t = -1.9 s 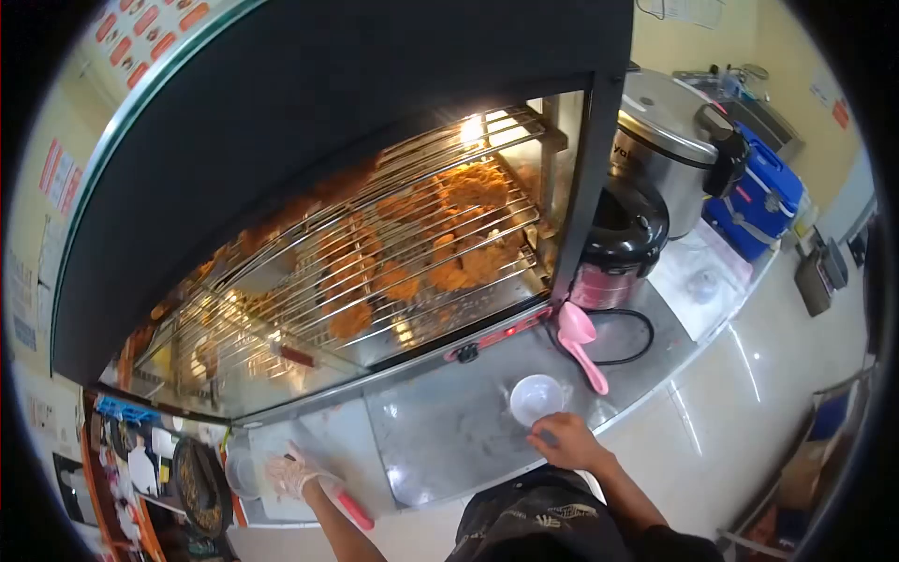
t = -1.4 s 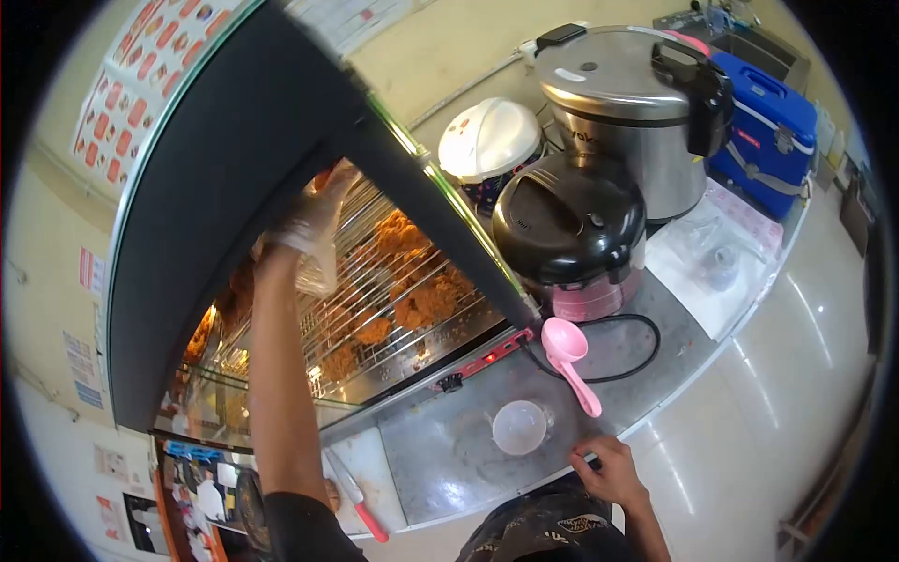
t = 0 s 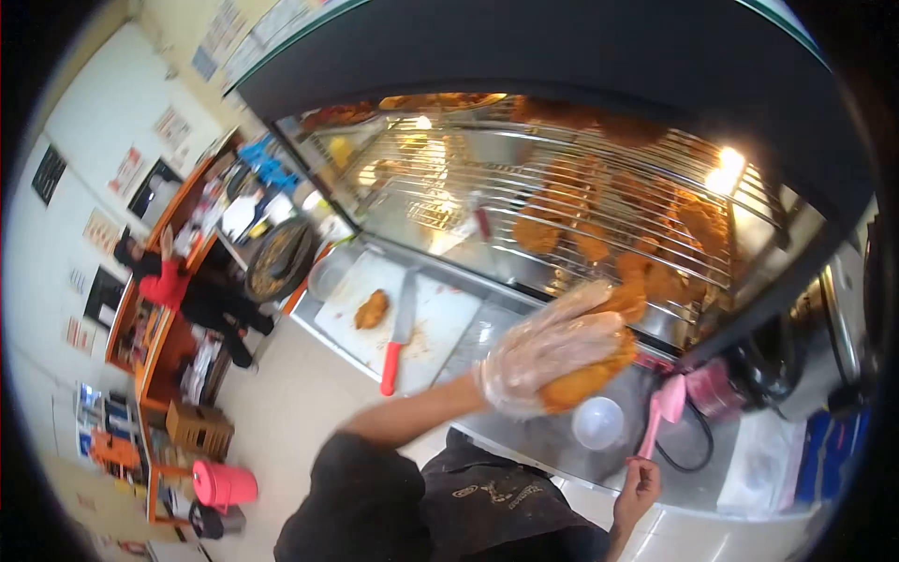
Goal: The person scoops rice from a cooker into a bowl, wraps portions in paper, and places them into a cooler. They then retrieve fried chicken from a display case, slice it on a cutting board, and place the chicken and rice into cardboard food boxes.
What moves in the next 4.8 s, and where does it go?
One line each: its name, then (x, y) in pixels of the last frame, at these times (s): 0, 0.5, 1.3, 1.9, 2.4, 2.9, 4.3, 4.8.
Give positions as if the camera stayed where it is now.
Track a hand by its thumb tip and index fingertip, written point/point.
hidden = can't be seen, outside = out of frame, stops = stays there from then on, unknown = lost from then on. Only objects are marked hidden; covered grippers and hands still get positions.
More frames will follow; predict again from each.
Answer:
red-handled kitchen knife: (400, 332) (395, 325) (433, 361) (408, 329) (402, 352) (413, 359) (405, 350) (389, 351)
fried chicken piece: (371, 309) (371, 309) (370, 300) (402, 330) stops
oblong fried chicken piece: (624, 299) (285, 304) (376, 271) stops
round fried chicken piece: (587, 371) (307, 310) (362, 285) stops
left hand: (566, 369)/(593, 336) (293, 302)/(301, 297) (370, 300)/(362, 289) (380, 308)/(382, 287) (431, 310)/(437, 300) (446, 315)/(453, 307) (424, 300)/(422, 300) (403, 303)/(401, 300)
right hand: (627, 463)/(627, 464) (383, 361)/(402, 340) (442, 403)/(452, 410) (414, 376)/(422, 381) (404, 383)/(409, 386) (412, 387)/(418, 395) (407, 378)/(418, 382) (400, 382)/(404, 377)

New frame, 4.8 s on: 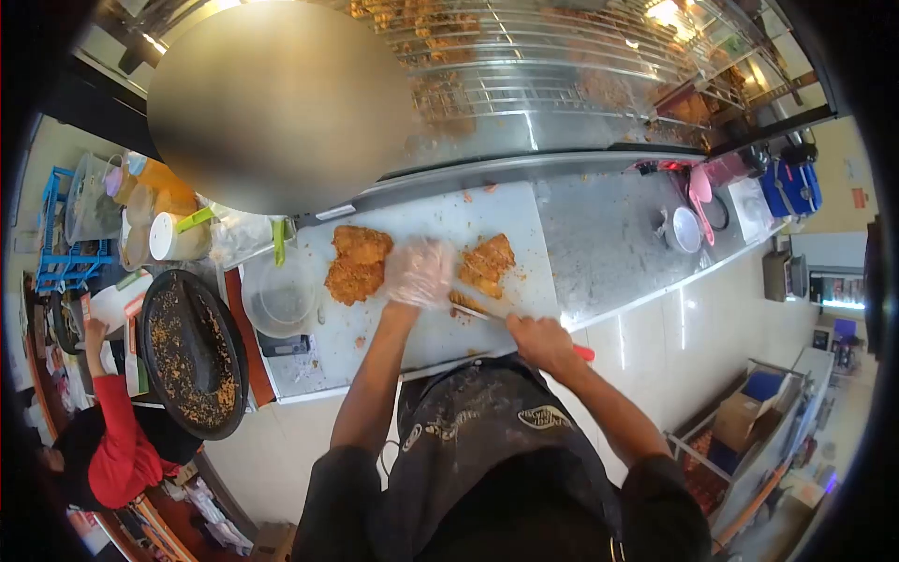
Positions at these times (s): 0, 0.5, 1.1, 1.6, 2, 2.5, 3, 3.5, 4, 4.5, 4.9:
red-handled kitchen knife: (494, 319) (551, 300) (574, 295) (588, 288) (517, 359) (488, 363) (527, 311) (513, 304) (471, 319) (493, 306) (506, 299)
fried chicken piece: (482, 273) (482, 273) (478, 282) (490, 265) (119, 341) hidden hidden hidden (141, 379) stops
oblong fried chicken piece: (362, 243) (362, 243) (362, 243) (362, 243) (362, 243) (362, 243) (355, 229) (471, 297) stops
left hand: (444, 252)/(435, 250) (463, 277)/(441, 235) (509, 297)/(512, 275) (500, 286)/(499, 270) (113, 328)/(108, 322) (132, 314)/(126, 313) (385, 235)/(385, 229) (447, 305)/(441, 291) (497, 261)/(500, 229) (506, 244)/(510, 215) (510, 228)/(512, 196)
right hand: (527, 336)/(523, 327) (568, 338)/(571, 335) (583, 322)/(584, 328) (584, 319)/(586, 325) (502, 373)/(511, 364) (476, 388)/(479, 395) (529, 344)/(532, 351) (540, 352)/(549, 350) (494, 335)/(500, 332) (510, 335)/(515, 331) (520, 323)/(525, 314)

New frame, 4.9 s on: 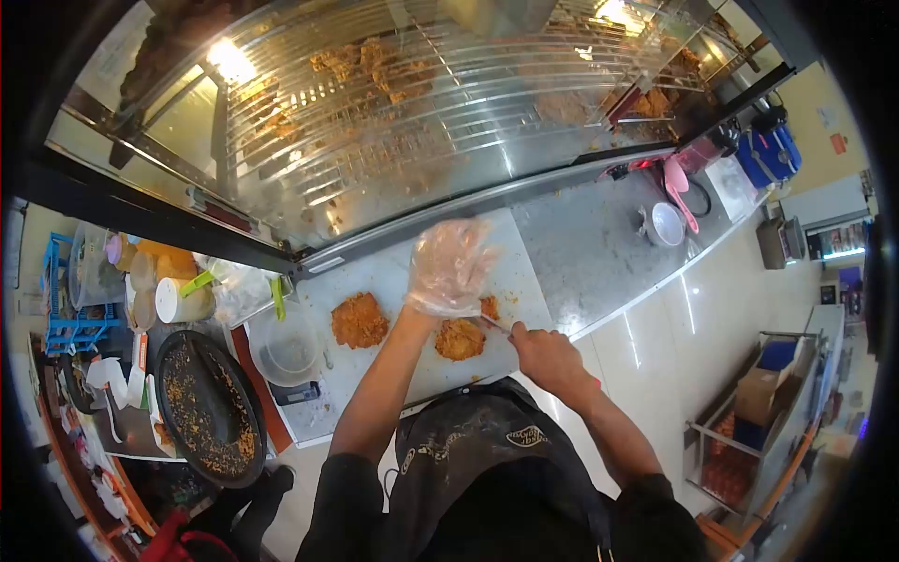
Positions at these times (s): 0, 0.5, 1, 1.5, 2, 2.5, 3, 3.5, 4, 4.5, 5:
red-handled kitchen knife: (497, 325) (491, 311) (473, 351) (474, 342) (470, 355) (503, 331) (482, 344) (483, 345) (549, 320) (554, 327) (513, 287)
oblong fried chicken piece: (464, 333) (464, 333) (464, 333) (464, 333) (464, 333) (464, 333) (464, 333) (464, 333) (464, 333) (471, 317) (470, 310)
left hand: (489, 258)/(487, 227) (496, 253)/(486, 226) (467, 294)/(459, 264) (461, 268)/(449, 232) (457, 288)/(446, 257) (449, 252)/(452, 230) (477, 285)/(475, 271) (475, 290)/(472, 267) (445, 334)/(461, 289) (470, 322)/(494, 294) (475, 309)/(464, 276)
right hand: (514, 345)/(518, 336) (512, 330)/(522, 324) (496, 372)/(498, 363) (497, 359)/(506, 352) (490, 370)/(497, 362) (528, 354)/(539, 352) (506, 362)/(514, 359) (502, 360)/(511, 355) (561, 358)/(565, 363) (565, 360)/(570, 367) (541, 301)/(549, 297)

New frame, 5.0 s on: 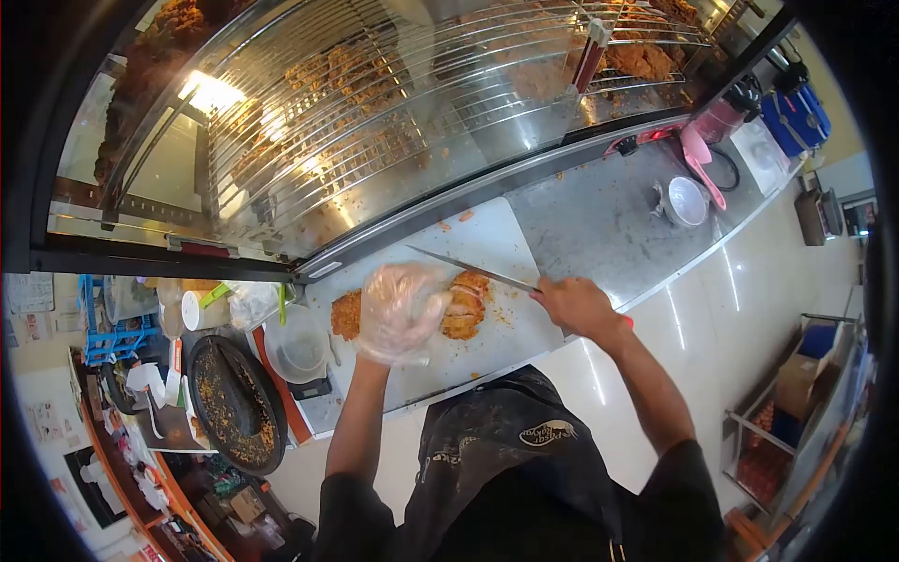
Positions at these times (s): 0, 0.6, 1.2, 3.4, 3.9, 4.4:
red-handled kitchen knife: (508, 281) (503, 285) (524, 267) hidden (481, 380) (488, 306)
round fried chicken piece: (348, 315) (348, 315) (348, 315) (348, 315) (348, 315) (385, 312)
left hand: (457, 309)/(445, 275) (472, 247)/(462, 241) (462, 339)/(466, 267) unknown
right hand: (537, 295)/(549, 290) (512, 290)/(520, 284) (554, 294)/(560, 290) unknown

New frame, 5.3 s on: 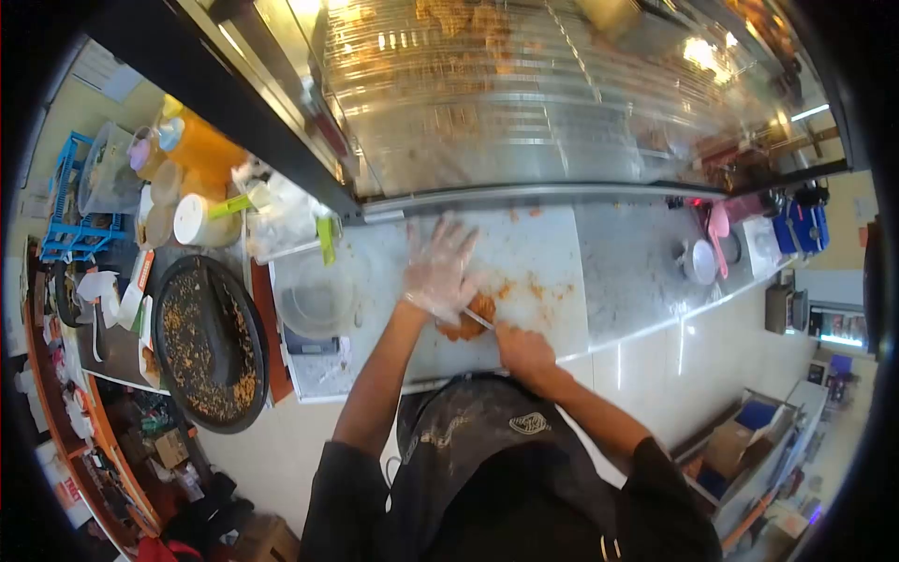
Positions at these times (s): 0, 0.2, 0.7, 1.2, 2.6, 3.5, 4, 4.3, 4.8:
red-handled kitchen knife: (480, 320) (487, 306) (496, 308) (493, 285) (480, 314) (481, 316) (479, 307) stops
left hand: (485, 281)/(479, 237) (494, 264)/(481, 223) (495, 242)/(476, 221) (491, 231)/(476, 225) (451, 250)/(437, 231) (442, 250)/(429, 235) (444, 244)/(433, 231) (442, 251)/(432, 238) (433, 253)/(422, 223)
right hand: (503, 342)/(506, 334) (496, 325)/(509, 321) (512, 323)/(526, 321) (510, 295)/(519, 287) (497, 327)/(509, 323) (498, 332)/(506, 324) (496, 321)/(504, 313) (494, 320)/(504, 313) (509, 326)/(516, 322)

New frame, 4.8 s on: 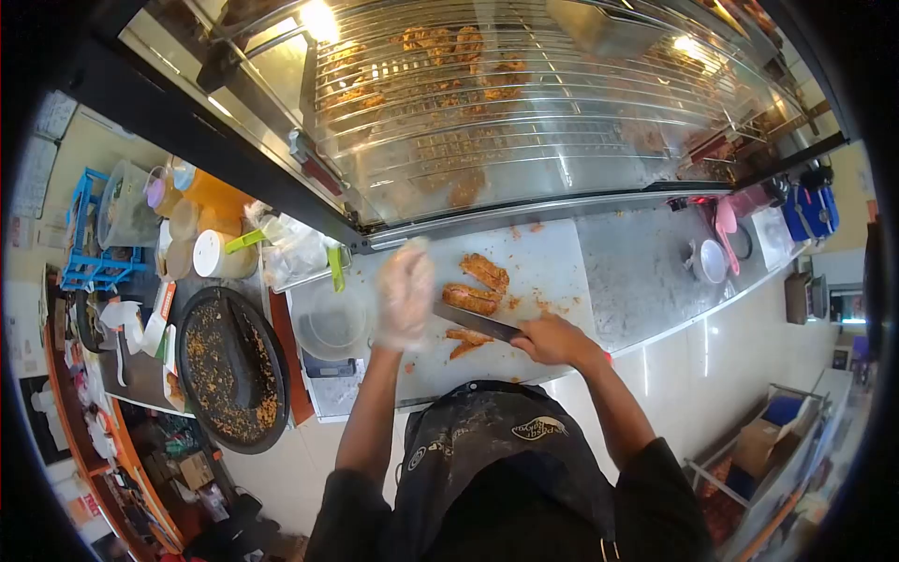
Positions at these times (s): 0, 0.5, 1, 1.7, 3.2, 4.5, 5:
red-handled kitchen knife: (489, 326) (574, 330) (569, 326) (551, 291) (541, 290) stops
round fried chicken piece: (473, 296) (482, 300) (475, 303) (439, 313) (167, 339) stops
left hand: (436, 277)/(425, 249) (462, 333)/(501, 266) (477, 320)/(484, 288) (466, 327)/(451, 305) (138, 331)/(139, 328) (180, 316)/(176, 309) (165, 339)/(158, 331)
right hand: (517, 343)/(525, 338) (592, 368)/(598, 374) (592, 359)/(596, 361) (579, 326)/(587, 321) (330, 372)/(331, 364) (367, 379)/(369, 374) (371, 423)/(374, 420)

